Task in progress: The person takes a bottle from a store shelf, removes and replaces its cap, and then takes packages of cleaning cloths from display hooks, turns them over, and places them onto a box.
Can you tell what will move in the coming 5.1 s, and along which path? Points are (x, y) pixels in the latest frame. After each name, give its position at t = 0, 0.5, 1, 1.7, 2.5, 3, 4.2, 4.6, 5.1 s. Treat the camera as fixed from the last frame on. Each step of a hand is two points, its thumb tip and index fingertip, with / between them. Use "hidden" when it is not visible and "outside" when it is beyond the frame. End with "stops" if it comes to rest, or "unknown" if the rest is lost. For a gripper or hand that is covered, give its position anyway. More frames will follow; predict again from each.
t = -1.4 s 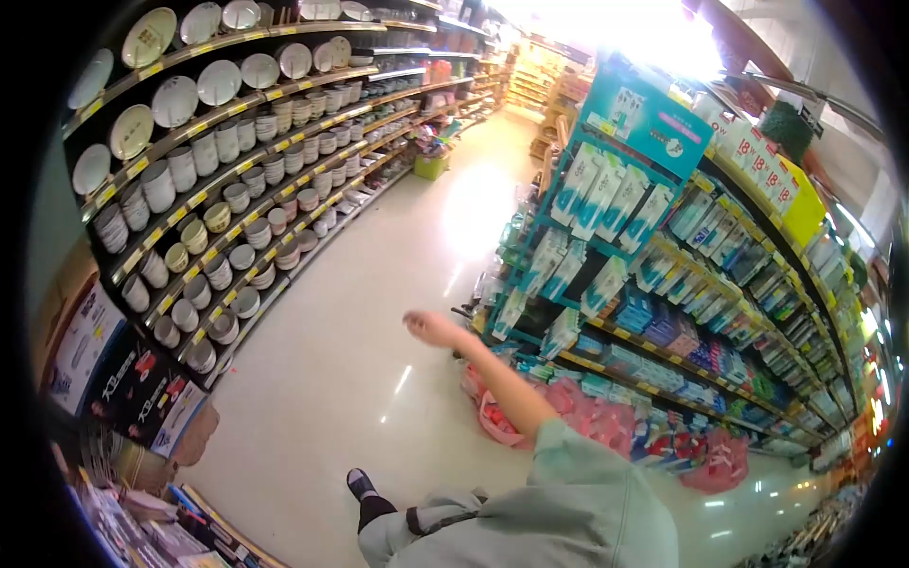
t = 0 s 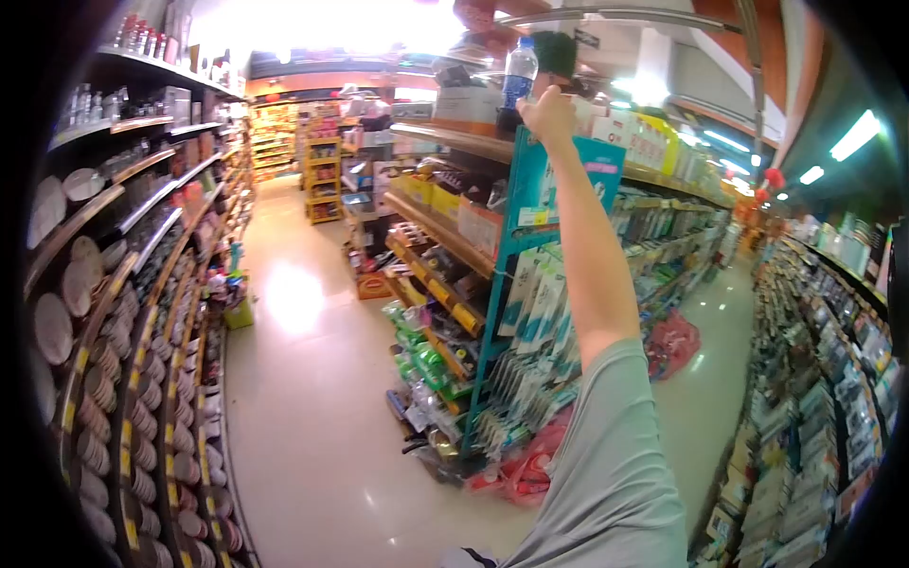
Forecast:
clear plastic Pepsi bottle with blue label: (518, 82) (495, 72) (461, 58) (318, 509) (272, 509) (226, 470) (230, 461) stops
blue bottle cap: (525, 43) hidden hidden (331, 503) (262, 507) (200, 455) (197, 448) (199, 441) (196, 440)

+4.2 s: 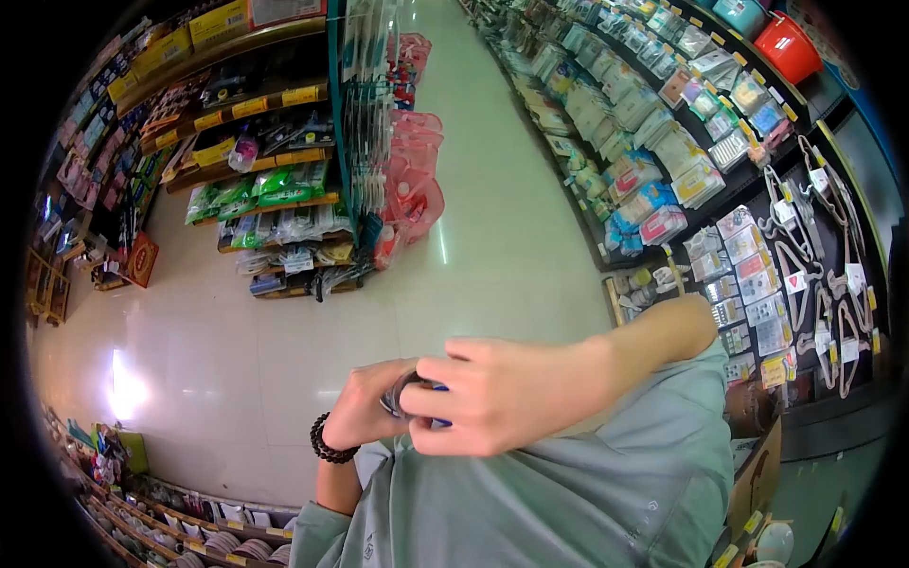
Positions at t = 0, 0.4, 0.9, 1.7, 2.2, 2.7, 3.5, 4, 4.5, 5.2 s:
clear plastic Pepsi bottle with blue label: (402, 398) (395, 408) (395, 408) (391, 463) (439, 468) hidden hidden hidden (362, 406) (367, 424)
blue bottle cap: (439, 405) (415, 411) (415, 415) (543, 303) hidden hidden hidden hidden hidden (484, 343)
left hand: (425, 417)/(425, 371) (417, 424)/(398, 380) (407, 419)/(388, 380) (413, 448)/(378, 414) (431, 462)/(427, 422) unknown
right hand: (456, 426)/(459, 417) (456, 414)/(426, 414) (459, 431)/(424, 435) (539, 308)/(538, 298) (565, 399)/(563, 398) (576, 366)/(571, 367) (572, 350)/(566, 351) (568, 349)/(561, 353) (566, 361)/(559, 367) (493, 332)/(472, 337)

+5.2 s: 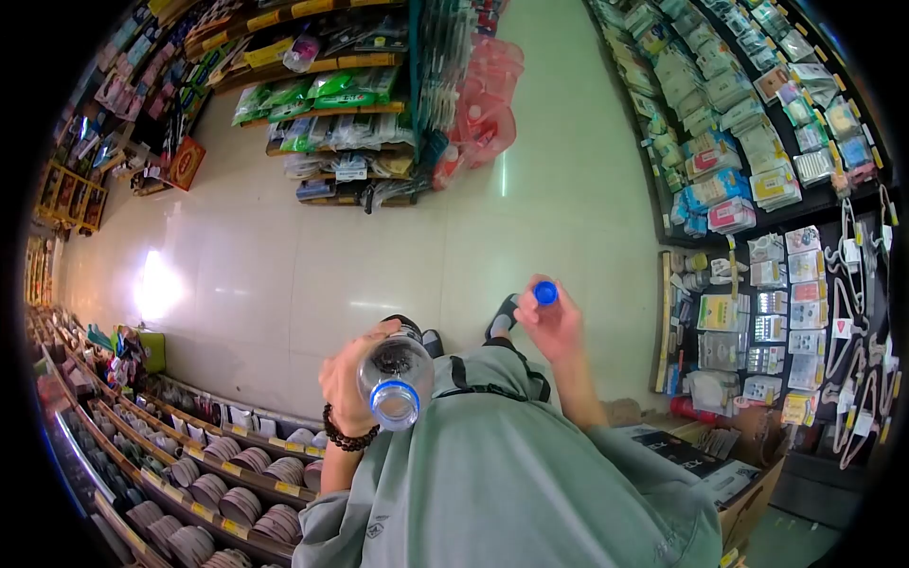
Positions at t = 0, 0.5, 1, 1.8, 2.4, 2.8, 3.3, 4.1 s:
clear plastic Pepsi bottle with blue label: (395, 366) (404, 360) (409, 356) (433, 368) (432, 381) (437, 382) (443, 381) (458, 376)
blue bottle cap: (545, 293) (557, 317) (556, 306) (610, 318) (621, 352) (616, 352) (621, 347) (619, 339)
left hand: (417, 359)/(378, 335) (427, 360)/(388, 328) (433, 358)/(397, 324) (452, 370)/(424, 337) (445, 379)/(425, 352) (451, 381)/(430, 353) (453, 379)/(441, 353) (473, 381)/(456, 350)
right hand: (558, 282)/(534, 283) (588, 305)/(536, 302) (580, 325)/(545, 269) (601, 357)/(620, 286) (628, 386)/(620, 316) (635, 376)/(610, 312) (653, 361)/(613, 314) (646, 346)/(609, 316)

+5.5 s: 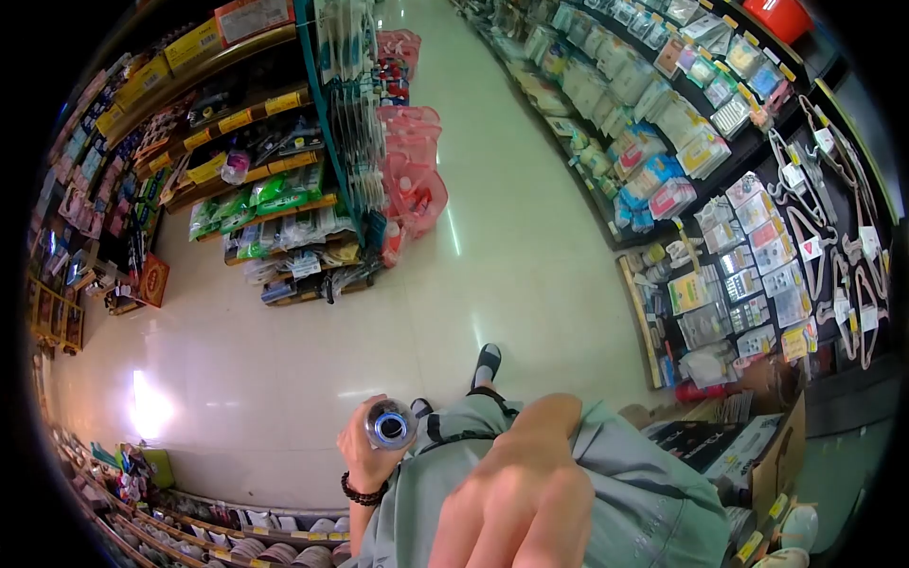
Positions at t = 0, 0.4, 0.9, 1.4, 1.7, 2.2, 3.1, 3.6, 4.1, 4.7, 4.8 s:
clear plastic Pepsi bottle with blue label: (388, 425) (387, 419) (382, 417) (380, 416) (382, 415) (386, 415) (383, 416) (380, 413) (338, 445) outside hidden
blue bottle cap: hidden hidden (471, 430) (444, 392) (446, 384) (444, 381) (441, 375) (458, 340) (493, 349) (486, 341) (486, 340)
left hand: (412, 425)/(379, 401) (412, 421)/(378, 398) (406, 423)/(371, 397) (404, 421)/(369, 395) (402, 418)/(368, 394) (409, 418)/(374, 392) (406, 421)/(370, 396) (406, 412)/(367, 384) (339, 412)/(291, 392) unknown
right hand: outside outside (519, 428)/(473, 398) (496, 375)/(451, 386) (488, 371)/(454, 389) outside (481, 333)/(448, 374) (486, 327)/(447, 304) (497, 340)/(485, 352) (492, 332)/(480, 344) (490, 332)/(477, 344)

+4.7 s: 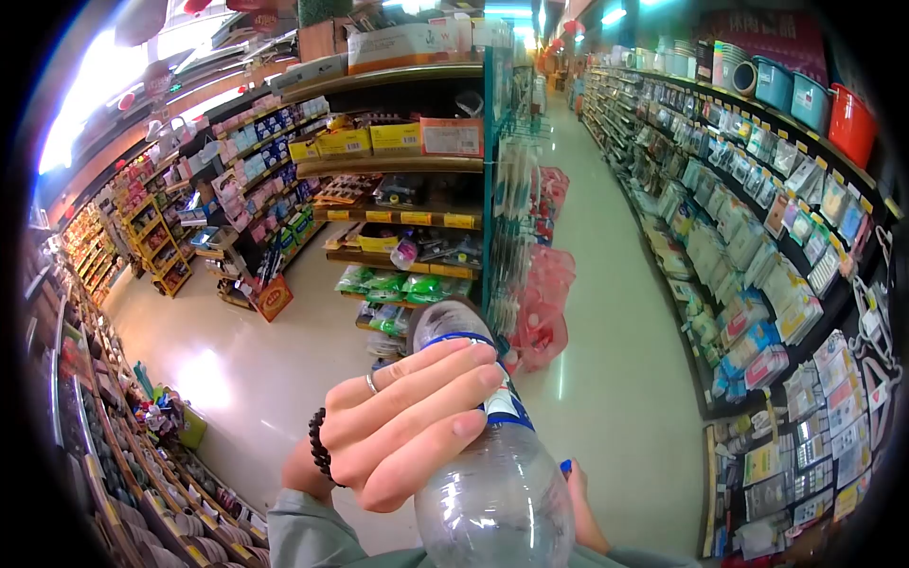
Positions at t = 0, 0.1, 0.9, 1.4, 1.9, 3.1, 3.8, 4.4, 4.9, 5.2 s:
clear plastic Pepsi bottle with blue label: (477, 426) (472, 428) (469, 370) (430, 321) (396, 290) (454, 461) (433, 442) (430, 446) stops
blue bottle cap: (565, 466) (566, 465) hidden hidden hidden (541, 473) (524, 470) (517, 476) stops
left hand: (470, 422)/(461, 402) (470, 424)/(457, 407) (512, 368)/(462, 373) (508, 340)/(418, 337) (443, 306)/(368, 283) (456, 457)/(453, 427) (432, 440)/(440, 411) (425, 441)/(441, 415) (415, 446)/(436, 419) (413, 444)/(433, 418)
right hand: (573, 460)/(559, 467) (571, 459)/(557, 466) (570, 460)/(557, 466) (563, 458)/(551, 465) (550, 458)/(545, 458) (534, 487)/(543, 456) (520, 487)/(527, 451) (512, 494)/(519, 458) stops

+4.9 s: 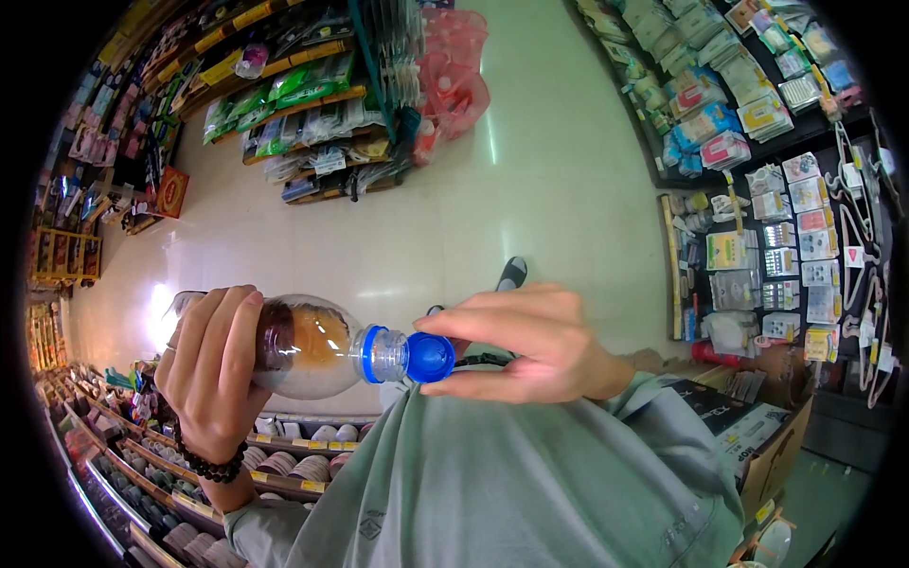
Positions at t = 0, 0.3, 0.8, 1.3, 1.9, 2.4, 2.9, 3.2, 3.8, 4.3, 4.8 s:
clear plastic Pepsi bottle with blue label: (267, 345) (261, 341) (254, 335) (249, 333) (254, 348) (248, 346) (242, 346) (239, 345) (236, 342) (237, 346) (264, 351)
blue bottle cap: (429, 356) (424, 353) (417, 344) (416, 341) (427, 353) (422, 351) (416, 349) (414, 345) (412, 342) (413, 343) (421, 346)
left hand: (257, 339)/(248, 290) (254, 335)/(242, 289) (237, 326)/(235, 281) (238, 324)/(231, 276) (227, 337)/(228, 291) (236, 336)/(227, 294) (217, 336)/(217, 290) (213, 336)/(216, 290) (211, 329)/(213, 289) (229, 334)/(214, 294) (272, 341)/(241, 301)
right hand: (432, 393)/(423, 328) (430, 386)/(422, 325) (422, 377)/(415, 315) (422, 374)/(412, 313) (433, 385)/(424, 322) unknown

